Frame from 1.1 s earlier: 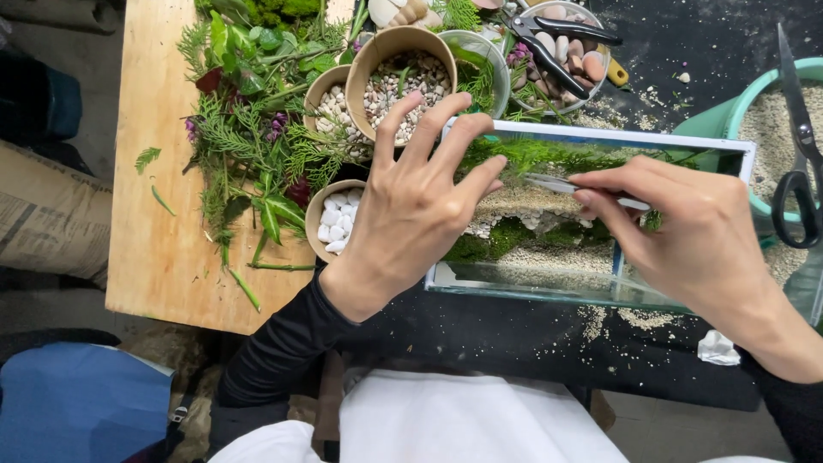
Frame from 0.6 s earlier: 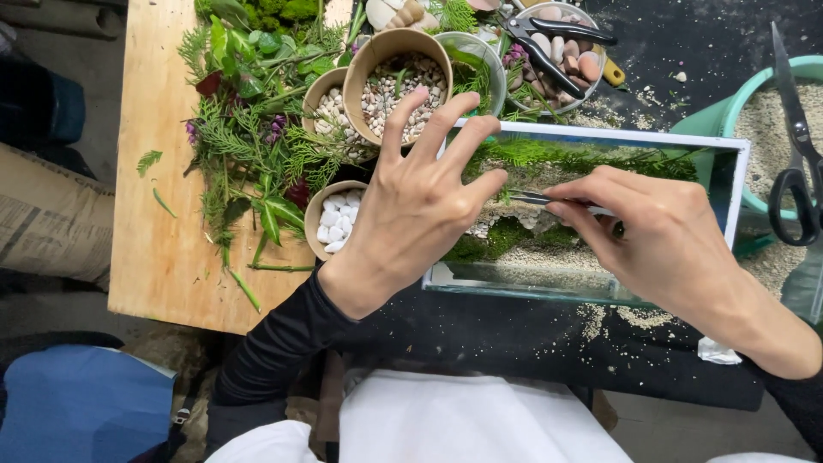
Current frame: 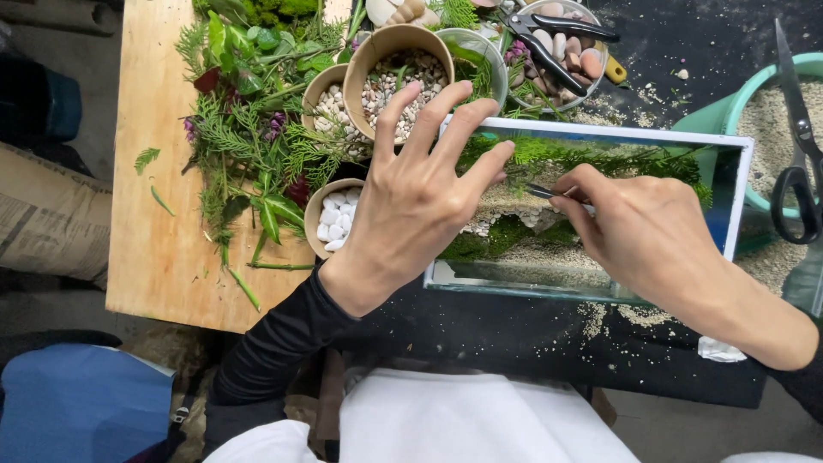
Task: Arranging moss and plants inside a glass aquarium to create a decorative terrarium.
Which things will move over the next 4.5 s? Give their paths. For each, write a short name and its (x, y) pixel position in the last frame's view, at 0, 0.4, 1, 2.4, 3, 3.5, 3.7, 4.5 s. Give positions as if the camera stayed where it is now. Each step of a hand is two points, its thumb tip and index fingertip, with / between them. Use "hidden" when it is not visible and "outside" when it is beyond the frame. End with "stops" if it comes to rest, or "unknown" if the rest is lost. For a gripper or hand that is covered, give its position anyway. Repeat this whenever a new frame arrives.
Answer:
left hand: (486, 151)/(502, 139) (484, 155)/(495, 142) (484, 154)/(495, 144) (495, 160)/(494, 145) stops
right hand: (561, 201)/(568, 187) (542, 192)/(552, 186) (542, 188)/(558, 193) (540, 190)/(546, 187) (534, 189)/(541, 185) (544, 195)/(548, 190) (545, 196)/(553, 192) (539, 193)/(544, 188)

